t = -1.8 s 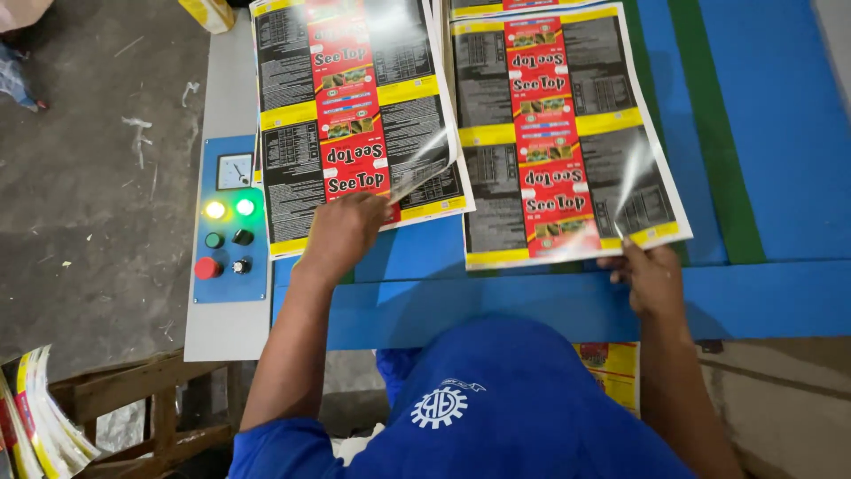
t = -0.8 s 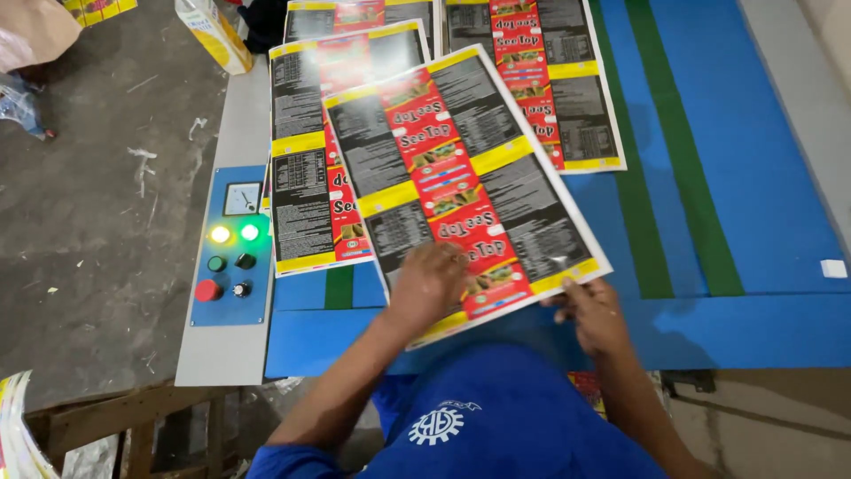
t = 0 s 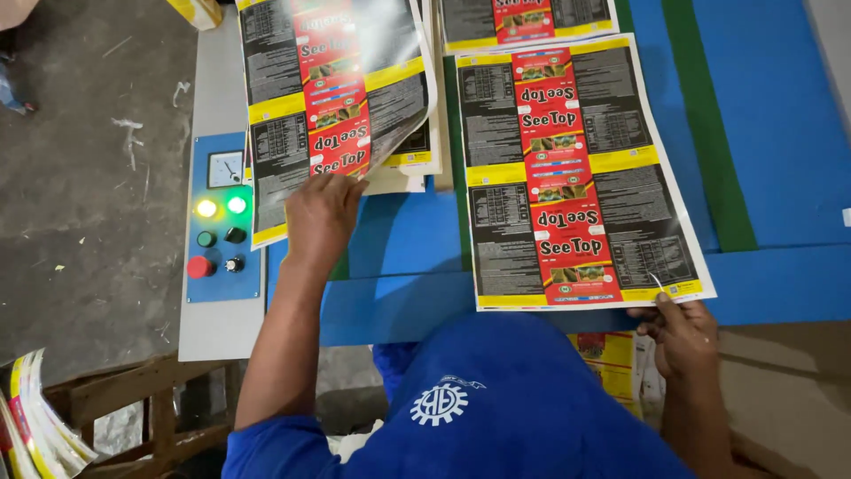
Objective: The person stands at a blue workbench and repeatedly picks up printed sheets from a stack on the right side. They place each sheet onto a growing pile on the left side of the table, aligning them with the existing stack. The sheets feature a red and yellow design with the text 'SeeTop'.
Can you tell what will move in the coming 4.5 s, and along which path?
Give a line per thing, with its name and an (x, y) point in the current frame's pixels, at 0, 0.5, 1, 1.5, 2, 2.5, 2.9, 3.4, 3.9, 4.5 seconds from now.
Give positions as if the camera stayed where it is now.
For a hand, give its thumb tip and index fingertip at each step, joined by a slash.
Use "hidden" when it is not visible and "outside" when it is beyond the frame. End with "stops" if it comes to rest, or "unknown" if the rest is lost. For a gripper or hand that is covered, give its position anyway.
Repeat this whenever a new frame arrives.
SeeTop printed sheet: (558, 169) (541, 121) (548, 11) (548, 11) (548, 11) (548, 11) hidden hidden hidden hidden
SeeTop printed sheet: (335, 90) (342, 109) (356, 109) (467, 143) (581, 160) (558, 150) (521, 97) stops
SeeTop printed sheet: hidden hidden hidden (327, 114) (338, 91) (352, 104) (353, 129) (428, 150) (542, 147) (564, 175)
SeeTop printed sheet: hidden hidden hidden hidden hidden hidden hidden (304, 70) (304, 70) (348, 55)
left hand: (362, 184)/(354, 191) (372, 195)/(366, 194) (434, 237)/(438, 222) (447, 248)/(452, 233) (369, 202)/(374, 199) (386, 193)/(380, 196) (391, 218)/(390, 202) (503, 287)/(507, 262) (397, 196)/(362, 151) (359, 154)/(355, 159)
right hand: (660, 296)/(653, 288) (632, 225)/(626, 218) (568, 245)/(565, 225) (598, 249)/(592, 242) (684, 285)/(682, 281) (645, 267)/(639, 262) (637, 223)/(636, 208) (554, 256)/(545, 248) (661, 281)/(657, 269) (670, 302)/(663, 292)

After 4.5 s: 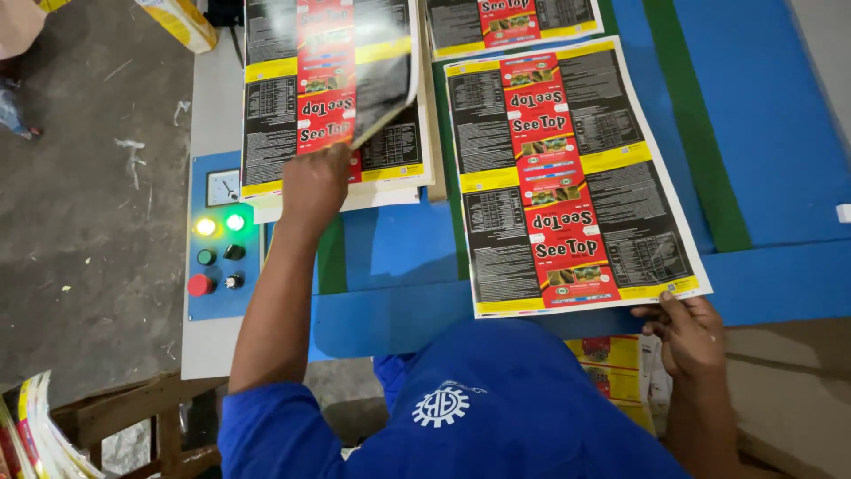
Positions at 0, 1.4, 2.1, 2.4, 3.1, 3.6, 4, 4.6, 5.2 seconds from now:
SeeTop printed sheet: (552, 172) (498, 20) (498, 20) (498, 20) hidden hidden hidden hidden hidden
SeeTop printed sheet: (327, 61) (380, 154) (540, 169) (519, 164) (490, 56) (490, 56) (490, 56) (490, 56) hidden
SeeTop printed sheet: hidden (287, 113) (319, 92) (323, 106) (344, 130) (430, 152) (529, 147) (535, 158) (514, 79)
SeeTop printed sheet: hidden hidden hidden hidden (308, 56) (308, 56) (308, 56) (319, 61) (328, 108)
left hand: (349, 159)/(346, 164) (485, 263)/(484, 243) (359, 198)/(359, 196) (362, 193)/(353, 204) (432, 234)/(435, 218) (450, 221)/(444, 201) (387, 188)/(350, 150) (345, 165)/(344, 175) (364, 216)/(359, 214)
right hand: (664, 293)/(657, 284) (536, 238)/(528, 230) (674, 281)/(670, 271) (649, 273)/(642, 266) (581, 236)/(578, 217) (579, 249)/(572, 242) (667, 272)/(662, 262) (661, 278)/(656, 270) (622, 171)/(615, 168)

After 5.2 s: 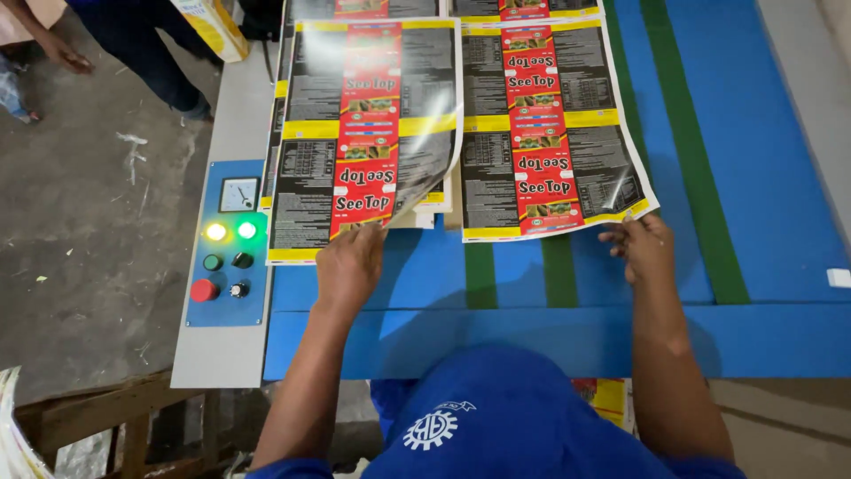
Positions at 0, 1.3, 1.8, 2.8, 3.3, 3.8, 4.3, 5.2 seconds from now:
SeeTop printed sheet: (537, 121) (513, 41) (513, 41) hidden hidden hidden hidden hidden
SeeTop printed sheet: (370, 128) (542, 197) (540, 201) (499, 62) (499, 62) (499, 62) (499, 62) hidden
SeeTop printed sheet: (366, 8) (366, 8) (352, 99) (421, 169) (535, 191) (540, 205) (531, 138) (551, 75)
SeeTop printed sheet: hidden hidden hidden (310, 107) (310, 107) (346, 112) (349, 117) (486, 186)
left hand: (381, 233)/(376, 231) (390, 220)/(374, 182) (375, 194)/(367, 205) (494, 301)/(497, 282) (400, 221)/(380, 187) (383, 210)/(367, 215) (366, 211)/(369, 210) (433, 260)/(430, 232)
right hand: (626, 217)/(619, 212) (658, 321)/(656, 309) (638, 314)/(631, 309) (521, 285)/(512, 278) (650, 315)/(648, 305) (642, 325)/(637, 315) (612, 232)/(604, 228) (600, 292)/(597, 284)

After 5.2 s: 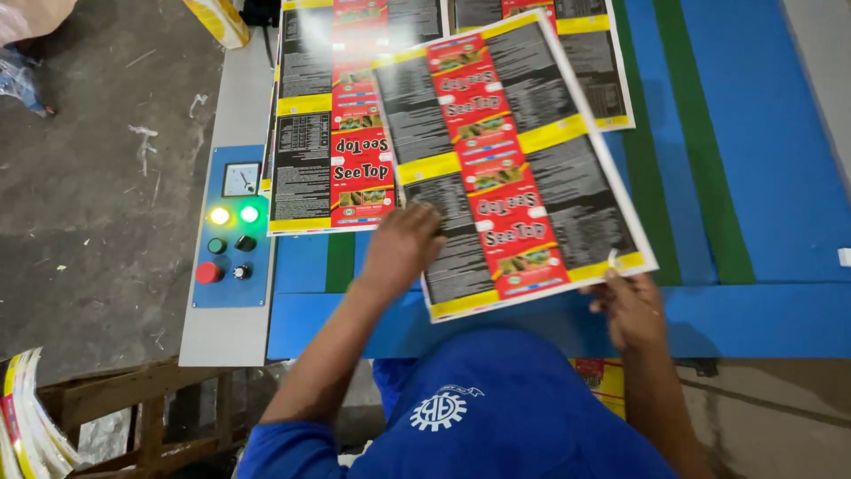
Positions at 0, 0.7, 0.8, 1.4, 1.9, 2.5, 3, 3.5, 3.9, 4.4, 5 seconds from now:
SeeTop printed sheet: (489, 153) (571, 172) (561, 168) (562, 73) (562, 73) (562, 73) (562, 73) hidden hidden hidden hidden
SeeTop printed sheet: (352, 101) (375, 104) (382, 108) (387, 117) (459, 146) (587, 167) (575, 165) (550, 95) stops
SeeTop printed sheet: hidden hidden hidden (358, 63) (358, 63) (358, 63) (375, 65) (392, 116) (440, 147) (537, 163) (558, 180)
SeeTop printed sheet: hidden hidden hidden hidden hidden hidden hidden (308, 89) (308, 89) (308, 89) (388, 62)
left hand: (441, 243)/(437, 216) (393, 197)/(388, 198) (403, 205)/(397, 206) (411, 224)/(413, 208) (514, 285)/(515, 252) (405, 201)/(385, 164) (374, 168)/(368, 177) (418, 234)/(418, 223) (511, 285)/(515, 270) (421, 201)/(403, 164) (378, 168)/(378, 167)
right hand: (610, 273)/(607, 265) (669, 312)/(663, 302) (657, 304)/(652, 298) (632, 244)/(637, 227) (561, 267)/(554, 257) (676, 307)/(671, 295) (650, 302)/(644, 293) (630, 242)/(626, 227) (544, 278)/(535, 265) (651, 298)/(646, 286) (660, 309)/(655, 297)

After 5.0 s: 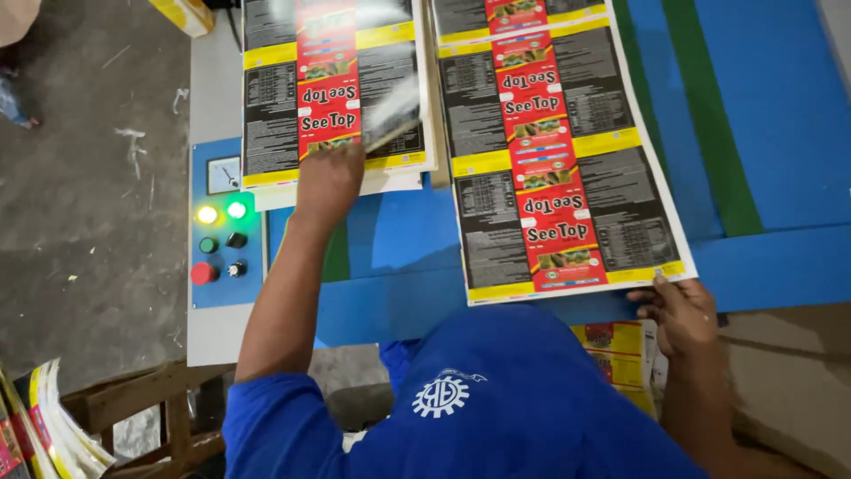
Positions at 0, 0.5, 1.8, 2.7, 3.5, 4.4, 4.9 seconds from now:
SeeTop printed sheet: (544, 154) (537, 117) outside outside hidden hidden hidden
SeeTop printed sheet: (328, 48) (320, 101) (530, 147) (533, 104) (516, 18) (516, 18) hidden
SeeTop printed sheet: hidden (251, 117) (251, 117) (348, 91) (430, 143) (557, 159) (533, 107)
SeeTop printed sheet: hidden hidden hidden (250, 114) (250, 114) (326, 52) (348, 94)
left hand: (358, 158)/(357, 157) (383, 198)/(376, 206) (407, 193)/(370, 152) (396, 196)/(390, 195) (496, 257)/(493, 239) (351, 151)/(345, 155) (399, 208)/(390, 216)
right hand: (660, 279)/(654, 267) (653, 226)/(646, 218) (651, 271)/(645, 261) (628, 212)/(621, 208) (566, 246)/(558, 240) (675, 284)/(668, 275) (638, 215)/(633, 210)

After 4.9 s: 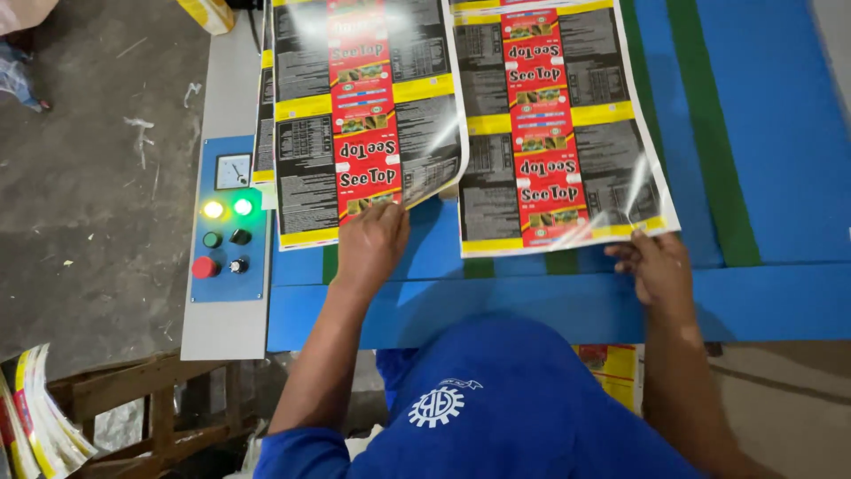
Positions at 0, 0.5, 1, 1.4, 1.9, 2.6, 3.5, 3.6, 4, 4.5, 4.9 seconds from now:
SeeTop printed sheet: (543, 121) outside outside outside outside hidden hidden hidden hidden hidden hidden
SeeTop printed sheet: (363, 98) (391, 144) (466, 147) (547, 178) (528, 169) (552, 68) (552, 68) (552, 68) (552, 68) hidden hidden
SeeTop printed sheet: (265, 120) (265, 120) (265, 120) (265, 120) (245, 41) (370, 168) (588, 220) (590, 218) (581, 209) (553, 133) (517, 112)
SeeTop printed sheet: hidden hidden hidden hidden hidden (374, 89) (374, 89) (374, 89) (379, 89) (387, 159) (408, 178)
left hand: (405, 213)/(396, 220) (469, 274)/(471, 263) (388, 194)/(382, 169) (368, 179)/(349, 149) (335, 150)/(328, 156) (440, 278)/(439, 265) (424, 209)/(398, 179) (412, 199)/(396, 176) (396, 169)/(389, 179) (408, 268)/(403, 263) (460, 317)/(463, 303)
right hand: (637, 233)/(632, 228) (536, 270)/(530, 255) (597, 270)/(600, 263) (665, 315)/(665, 302) (648, 298)/(647, 288) (596, 252)/(594, 235) (691, 329)/(686, 319) (691, 328)/(685, 320) (672, 317)/(667, 309) (634, 217)/(627, 215) (498, 315)/(490, 292)

